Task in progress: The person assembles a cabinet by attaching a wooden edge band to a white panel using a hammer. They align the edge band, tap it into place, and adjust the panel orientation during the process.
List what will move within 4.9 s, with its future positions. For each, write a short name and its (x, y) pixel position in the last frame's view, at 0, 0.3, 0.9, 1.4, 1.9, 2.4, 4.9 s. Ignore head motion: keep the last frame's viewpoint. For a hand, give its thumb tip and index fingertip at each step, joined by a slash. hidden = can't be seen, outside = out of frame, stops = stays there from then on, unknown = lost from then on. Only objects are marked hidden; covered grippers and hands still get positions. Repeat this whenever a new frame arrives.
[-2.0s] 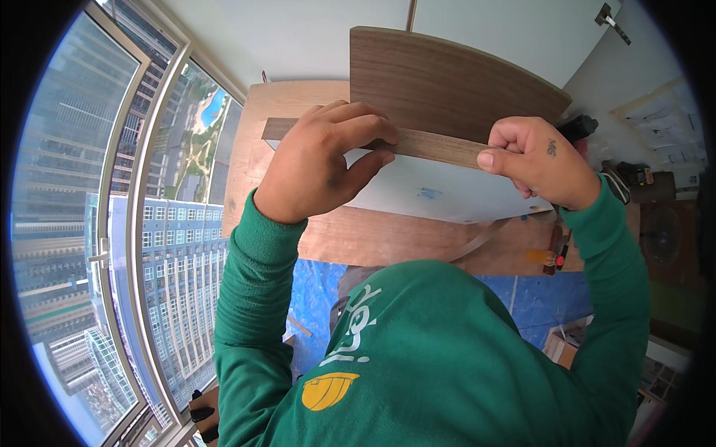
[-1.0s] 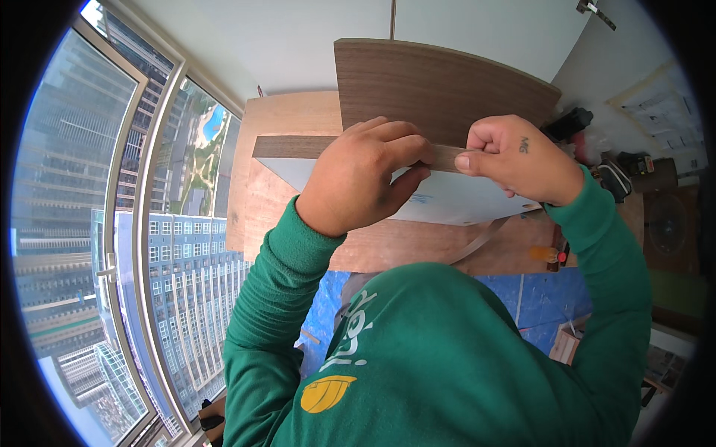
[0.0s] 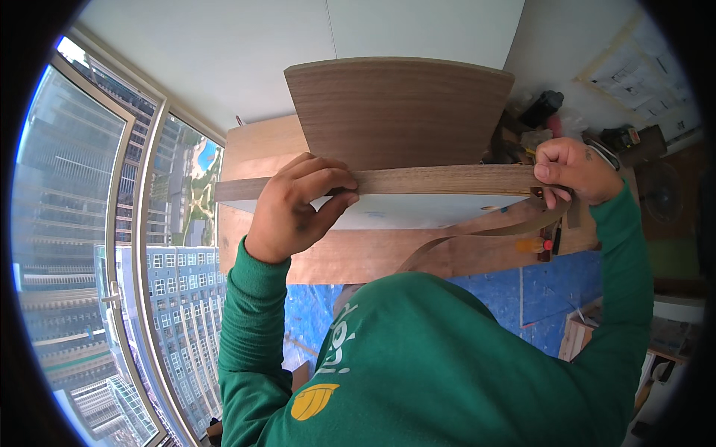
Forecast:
white cabinet door panel: (389, 209) (390, 212) (387, 212) (389, 212) (404, 211) (406, 211) (393, 218)
long wood-grain edge band strip: (436, 179) (433, 181) (435, 181) (439, 183) (458, 184) (457, 184) (426, 186)
left hand: (347, 196)/(346, 185) (349, 199)/(348, 185) (348, 199)/(345, 185) (345, 200)/(344, 187) (343, 200)/(341, 189) (343, 199)/(341, 188) (247, 193)/(232, 163)
right hand: (532, 174)/(552, 184) (534, 182)/(561, 186) (522, 183)/(548, 185) (520, 184)/(545, 187) (526, 186)/(538, 189) (523, 185)/(537, 189) (502, 228)/(516, 182)

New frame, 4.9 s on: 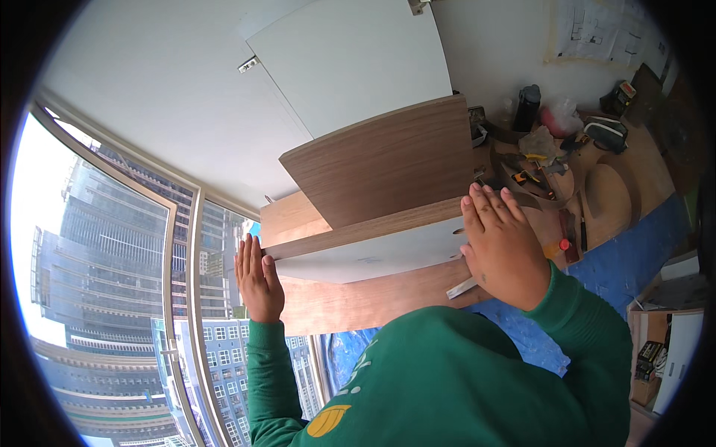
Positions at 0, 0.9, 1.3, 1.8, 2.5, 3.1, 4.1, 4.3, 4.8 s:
white cabinet door panel: (369, 256) (360, 260) (371, 258) (384, 259) (393, 239) (380, 245) (379, 251) (376, 251) (384, 244)
long wood-grain edge band strip: (392, 223) (366, 230) (386, 229) (480, 205) (458, 189) (440, 184) (447, 182) (436, 184) (439, 177)
left hand: (266, 255)/(253, 235) (270, 252)/(257, 236) (349, 237)/(341, 223) (349, 249)/(331, 224) (349, 235)/(329, 208) (356, 223)/(333, 197) (360, 219)/(335, 196) (360, 219)/(334, 195) (346, 226)/(330, 196)
right hand: (468, 241)/(469, 196) (420, 223)/(413, 197) (419, 215)/(423, 217) (384, 212)/(401, 212) (486, 333)/(487, 328) (478, 342)/(483, 343) (473, 381)/(475, 381) (475, 369)/(481, 372) (472, 312)/(472, 315)

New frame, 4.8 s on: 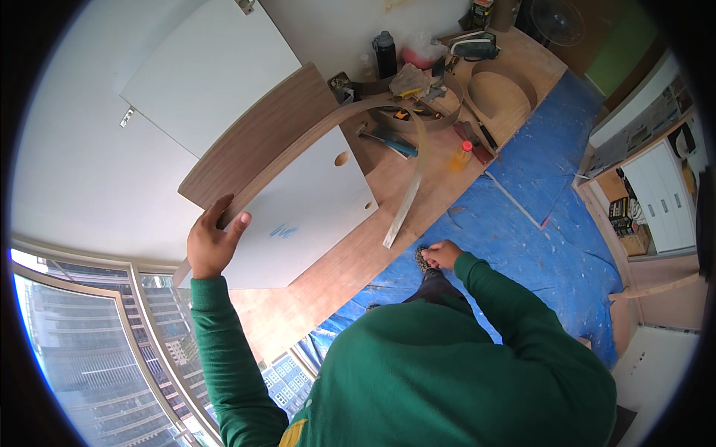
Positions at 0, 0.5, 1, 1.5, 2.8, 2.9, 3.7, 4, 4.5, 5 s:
white cabinet door panel: (291, 218) (291, 220) (289, 220) (289, 221) (286, 223) (286, 222) (297, 210) (309, 217) (324, 214) (306, 221)
long wood-grain edge band strip: (311, 136) (309, 156) (316, 147) (306, 167) (292, 166) (293, 164) (329, 153) (328, 178) (345, 198) (332, 185)
claw hammer with teal grip: (386, 141) (386, 141) (386, 141) (386, 141) (387, 151) (386, 151) (388, 118) (374, 117) (357, 128) (362, 125)
left hand: (248, 214)/(228, 199) (216, 206)/(213, 211) (216, 205)/(213, 210) (222, 207)/(218, 211) (231, 195)/(223, 210) (231, 195)/(224, 210) (228, 208)/(228, 211) (219, 221)/(221, 225) stops
right hand: (419, 254)/(423, 258) (403, 187)/(404, 186) (418, 117)/(419, 114) (424, 115)/(433, 110) (395, 168)/(397, 168) (393, 167)/(396, 167) (383, 149)/(388, 154) (365, 141)/(364, 139) (357, 155)/(348, 153) (366, 153)/(366, 146)

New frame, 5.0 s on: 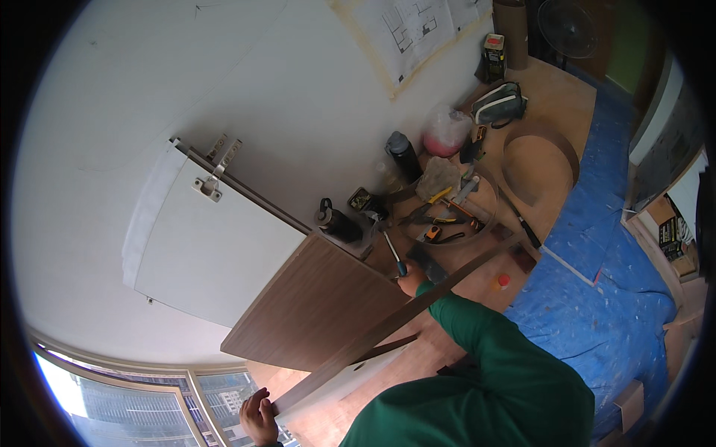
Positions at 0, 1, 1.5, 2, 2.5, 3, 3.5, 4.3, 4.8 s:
white cabinet door panel: (341, 380) (310, 405) (324, 393) (328, 393) (328, 395) (331, 401) (330, 395) (324, 395) (321, 400)
long wood-grain edge band strip: (364, 342) (313, 359) (326, 330) (331, 329) (329, 334) (333, 343) (330, 334) (322, 334) (321, 346)
claw hammer with teal grip: (393, 248) (458, 398) (481, 392) (521, 401) (509, 398) (507, 392) (504, 392) (505, 397) (511, 391)
left hand: (264, 396)/(262, 390) (278, 393)/(271, 385) (270, 384)/(271, 379) (271, 386)/(271, 383) (270, 389)/(271, 385) (276, 395)/(274, 392) (272, 390)/(273, 387) (274, 387)/(268, 380) (287, 394)/(269, 384)
right hand: (401, 276)/(400, 265) (461, 404)/(474, 404) (489, 395)/(491, 393) (520, 408)/(522, 410) (514, 405)/(516, 407) (513, 397)/(515, 399) (511, 400)/(515, 401) (510, 406)/(512, 408) (521, 398)/(521, 402)

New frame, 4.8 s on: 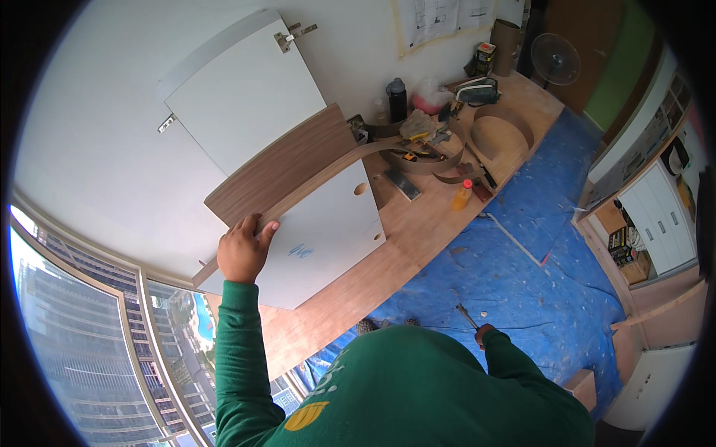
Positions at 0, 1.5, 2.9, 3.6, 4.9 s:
white cabinet door panel: (307, 241) (322, 247) (303, 259) (286, 257) (279, 253)
long wood-grain edge band strip: (328, 172) (354, 166) (309, 216) (286, 231) (279, 230)
claw hammer with teal grip: (470, 320) (468, 341) (368, 159) (313, 218) (412, 151)
left hand: (277, 223)/(256, 220) (346, 190)/(361, 158) (248, 279)/(232, 272) stops
right hand: (477, 338)/(478, 342) (468, 363)/(473, 363) (386, 182)/(398, 195) (324, 249)/(342, 256) (418, 170)/(426, 187)

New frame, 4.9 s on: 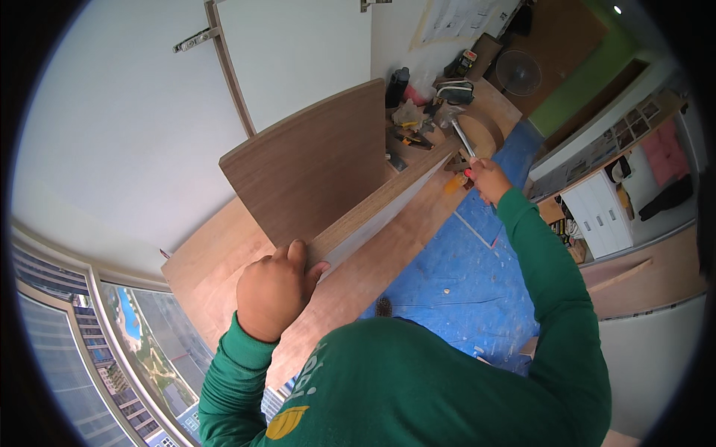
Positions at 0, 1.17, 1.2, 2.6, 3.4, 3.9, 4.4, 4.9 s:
white cabinet door panel: (374, 227) (378, 234) (377, 234) (352, 240) stops
long wood-grain edge band strip: (376, 201) (379, 211) (378, 211) (358, 229) (358, 222) stops
claw hammer with teal grip: (464, 141) (486, 140) (487, 138) (416, 186) (449, 152) (404, 187) (422, 175) (435, 166)
left hand: (323, 267)/(295, 258) (328, 275)/(302, 245) (328, 277)/(301, 247) (309, 294)/(291, 278) (304, 288)/(289, 276) stops
right hand: (471, 158)/(471, 173) (496, 160)/(497, 165) (496, 159)/(497, 165) (432, 205)/(442, 209) (457, 170)/(467, 175) (417, 209)/(429, 208) (433, 198)/(443, 198) (447, 188)/(456, 190)

